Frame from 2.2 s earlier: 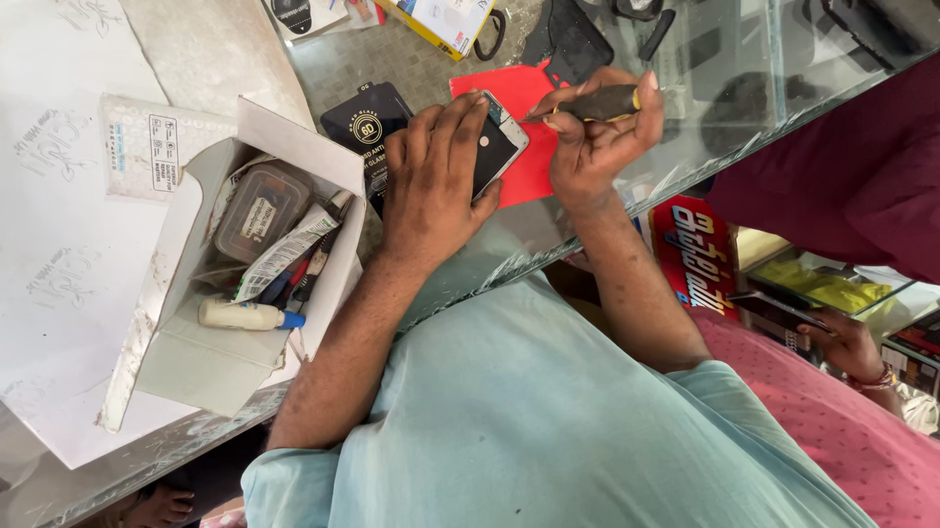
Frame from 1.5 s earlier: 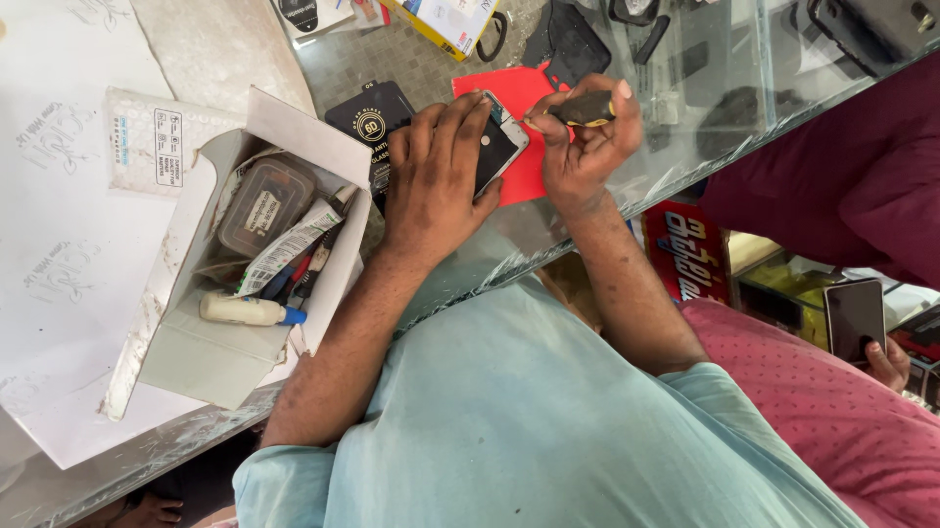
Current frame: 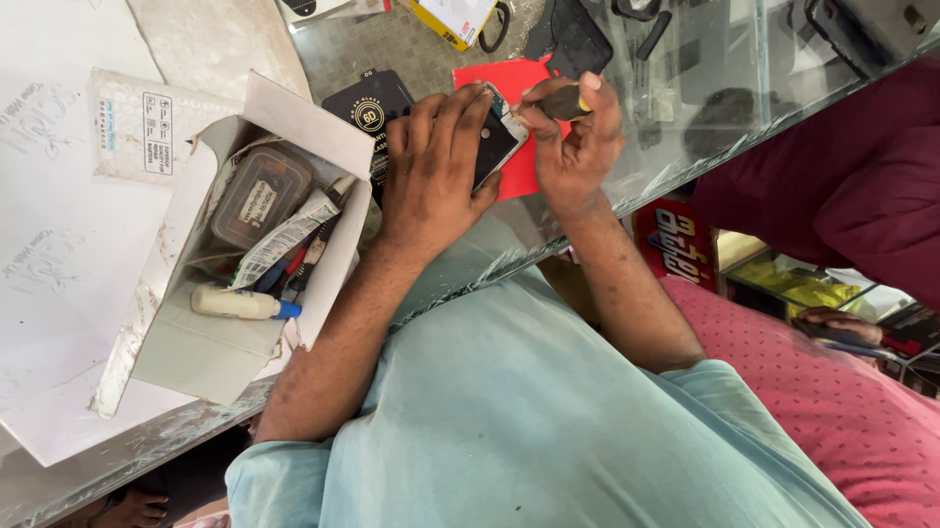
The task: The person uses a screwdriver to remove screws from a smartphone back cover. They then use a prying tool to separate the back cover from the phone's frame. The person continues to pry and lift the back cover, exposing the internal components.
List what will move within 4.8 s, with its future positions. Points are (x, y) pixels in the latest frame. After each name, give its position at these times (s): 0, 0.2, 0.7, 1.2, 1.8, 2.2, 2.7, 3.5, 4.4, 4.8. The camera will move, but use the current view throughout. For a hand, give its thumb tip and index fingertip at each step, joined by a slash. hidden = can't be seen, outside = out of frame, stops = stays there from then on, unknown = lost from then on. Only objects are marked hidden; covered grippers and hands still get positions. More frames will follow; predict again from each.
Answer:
black and yellow screwdriver: (562, 103) (554, 106) (619, 87) (607, 116) (608, 132) (612, 131) (624, 129) (610, 80) (583, 73) (571, 74)
opened smartphone: (491, 141) (492, 140) (506, 143) (478, 165) (485, 179) (488, 179) (459, 163) (489, 162) (458, 110) (458, 110)
small white bottle with blue cap: (241, 304) (241, 304) (241, 304) (241, 304) (241, 304) (241, 304) (241, 304) (241, 304) (241, 304) (282, 291)
left hand: (494, 179)/(483, 95) (496, 177)/(484, 90) (507, 180)/(503, 94) (504, 194)/(503, 121) (519, 203)/(516, 154) (522, 202)/(515, 160) (493, 177)/(472, 134) (506, 183)/(470, 215) (213, 338)/(209, 281) (254, 282)/(228, 244)
right hand: (530, 107)/(586, 72) (532, 111)/(572, 69) (583, 93)/(673, 56) (574, 133)/(639, 87) (574, 152)/(629, 87) (576, 159)/(637, 91) (592, 143)/(655, 84) (572, 98)/(644, 50) (568, 99)/(596, 69) (557, 96)/(582, 63)

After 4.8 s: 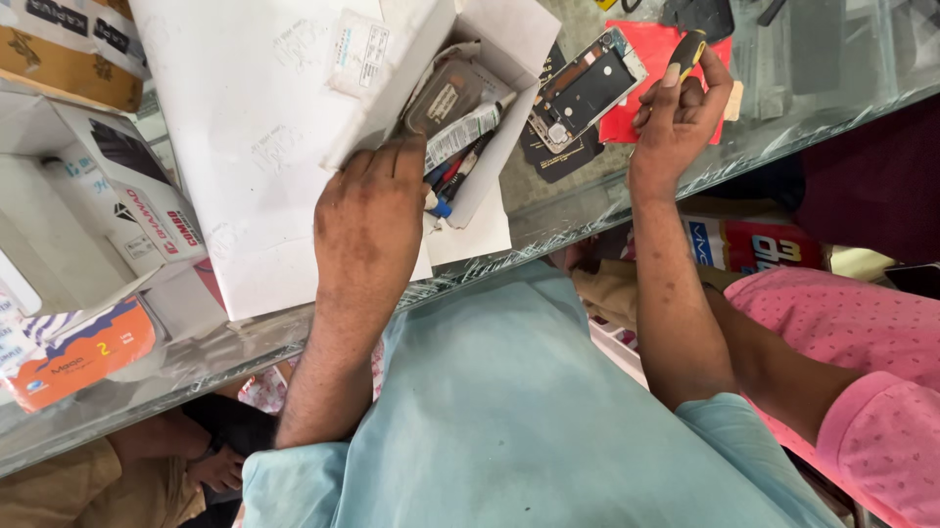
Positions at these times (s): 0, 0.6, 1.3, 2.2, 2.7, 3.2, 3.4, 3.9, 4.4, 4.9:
black and yellow screwdriver: (686, 56) (674, 56) (675, 55) (596, 181) (552, 136) (545, 151) (526, 165) (585, 199) (664, 121) (654, 127)
CP-0002 glue tube: (461, 135) (461, 135) (461, 135) (461, 135) (461, 135) (461, 135) (462, 131) (514, 178) (645, 85) (630, 97)
small white bottle with blue cap: (433, 202) (417, 185) hidden hidden hidden hidden hidden hidden hidden hidden
left hand: (418, 187)/(409, 150) (431, 204)/(448, 182) (439, 171)/(432, 168) (442, 192)/(430, 145) (434, 185)/(434, 172) (435, 172)/(431, 157) (435, 171)/(436, 148) (468, 237)/(431, 191) (427, 191)/(431, 160) (440, 168)/(440, 178)
right hand: (672, 73)/(696, 48) (662, 76)/(687, 50) (663, 71)/(686, 52) (553, 165)/(563, 139) (506, 122)/(512, 81) (493, 132)/(498, 89) (492, 154)/(483, 103) (531, 162)/(535, 153) (645, 109)/(643, 95) (625, 109)/(627, 96)

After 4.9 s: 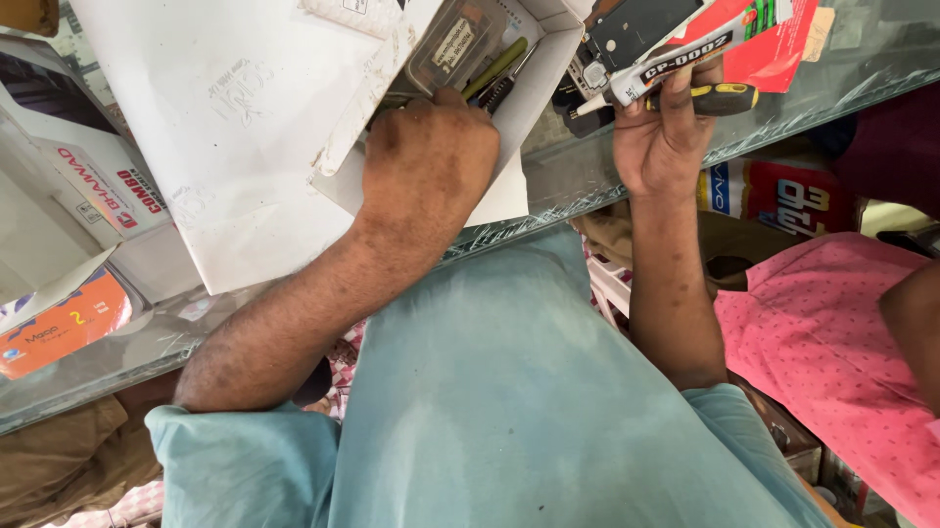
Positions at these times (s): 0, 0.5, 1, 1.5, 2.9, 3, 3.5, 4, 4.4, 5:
black and yellow screwdriver: (712, 100) (706, 100) (695, 121) (689, 123) (698, 127) (701, 128) (690, 123) (686, 108) stops
CP-0002 glue tube: (687, 56) (674, 62) (638, 84) (612, 73) (609, 73) (611, 70) (601, 73) (627, 60) stops
olive green tool: (496, 67) (496, 67) (496, 67) (496, 67) (496, 67) (496, 67) (494, 81) (505, 85) stops
left hand: (444, 134)/(444, 147) (445, 132)/(443, 137) (458, 119)/(455, 130) (466, 144)/(464, 152) (477, 152)/(466, 153) (474, 153)/(463, 157) (484, 184)/(475, 127) (479, 172)/(465, 118) (483, 157)/(460, 116) (478, 145)/(464, 118)
right hand: (679, 73)/(684, 54) (668, 76)/(672, 62) (655, 103)/(658, 77) (648, 104)/(636, 87) (657, 111)/(652, 96) (658, 110)/(651, 100) (642, 109)/(636, 91) (640, 82)/(646, 72) stops

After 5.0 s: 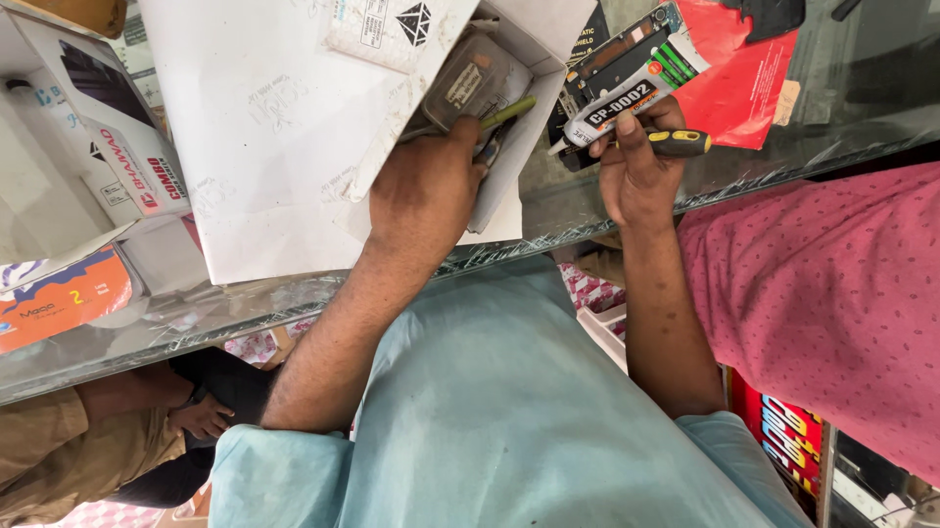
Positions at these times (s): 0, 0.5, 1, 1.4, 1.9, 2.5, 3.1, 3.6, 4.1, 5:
black and yellow screwdriver: (671, 142) (673, 141) (680, 140) (686, 152) (688, 152) (681, 150) (675, 149) (677, 144) (672, 142) (501, 186)
red and black screwdriver: hidden hidden hidden hidden hidden hidden (486, 161) (488, 167) (484, 185) (329, 313)
CP-0002 glue tube: (623, 101) (623, 103) (632, 98) (640, 109) (639, 111) (634, 110) (629, 108) (641, 100) (637, 101) (431, 166)
white cardboard box: (473, 110) (473, 110) (474, 108) (481, 104) (467, 109) (457, 120) (432, 132) stops
olive green tool: (507, 113) (505, 113) (511, 118) (504, 121) (495, 118) (478, 130) (496, 114) stops
left hand: (481, 169)/(469, 145) (476, 151)/(470, 134) (475, 165)/(479, 142) (470, 164)/(478, 153) (465, 172)/(469, 170) (467, 194)/(465, 178) (494, 188)/(473, 151) (494, 193)/(474, 162) (477, 206)/(478, 179) (313, 328)/(300, 313)
right hand: (627, 119)/(635, 113) (627, 118)/(634, 111) (638, 116)/(644, 106) (642, 127)/(648, 119) (641, 129)/(648, 118) (638, 125)/(642, 112) (634, 127)/(639, 115) (639, 121)/(641, 100) (636, 122)/(638, 100) (470, 158)/(457, 153)

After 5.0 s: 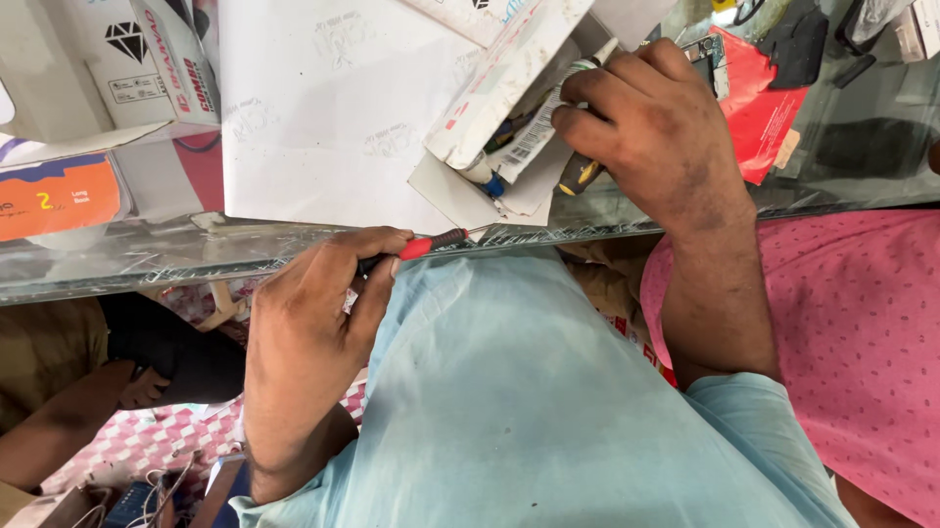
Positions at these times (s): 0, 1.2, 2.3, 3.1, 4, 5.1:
black and yellow screwdriver: (582, 170) (514, 154) stops
red and black screwdriver: (417, 248) (447, 222) (823, 163) (883, 128) (871, 149) (843, 146)
CP-0002 glue tube: (538, 129) (518, 87) stops
opened smartphone: (705, 66) (705, 66) (705, 66) (736, 112) (713, 136) (712, 129)
left hand: (397, 259)/(389, 240) (404, 228)/(406, 218) (675, 244)/(714, 183) (668, 160)/(690, 107) (693, 172)/(714, 105) (685, 173)/(708, 98)
right hand: (583, 130)/(573, 121) (552, 174)/(565, 120) (798, 156)/(889, 153) (850, 122)/outside (841, 139)/outside (810, 140)/(921, 145)

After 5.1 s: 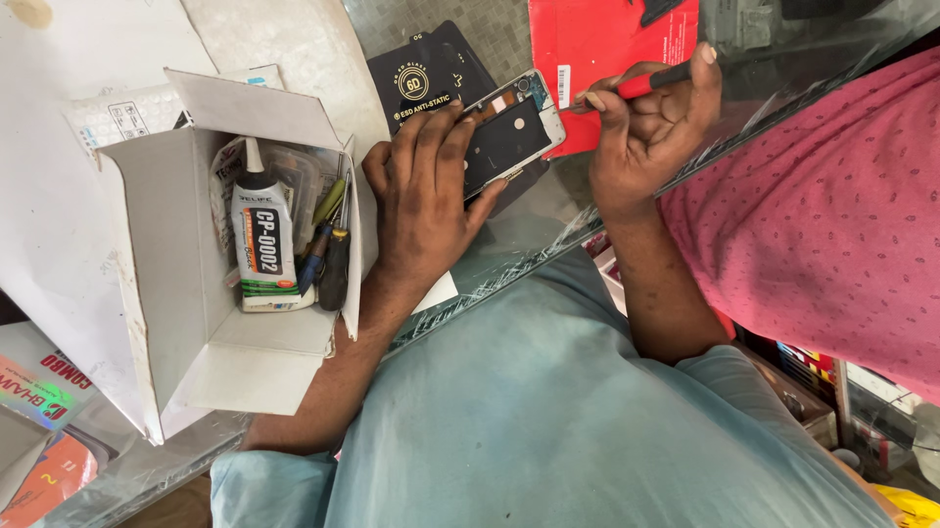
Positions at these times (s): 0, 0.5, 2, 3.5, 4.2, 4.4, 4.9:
red and black screwdriver: (636, 87) (626, 90) (594, 94) (608, 83) (627, 64) (631, 58) (636, 50)
right hand: (607, 90)/(707, 53) (593, 93)/(689, 56) (572, 104)/(628, 62) (562, 103)/(646, 52) (596, 75)/(690, 14) (608, 73)/outside (609, 63)/(699, 6)

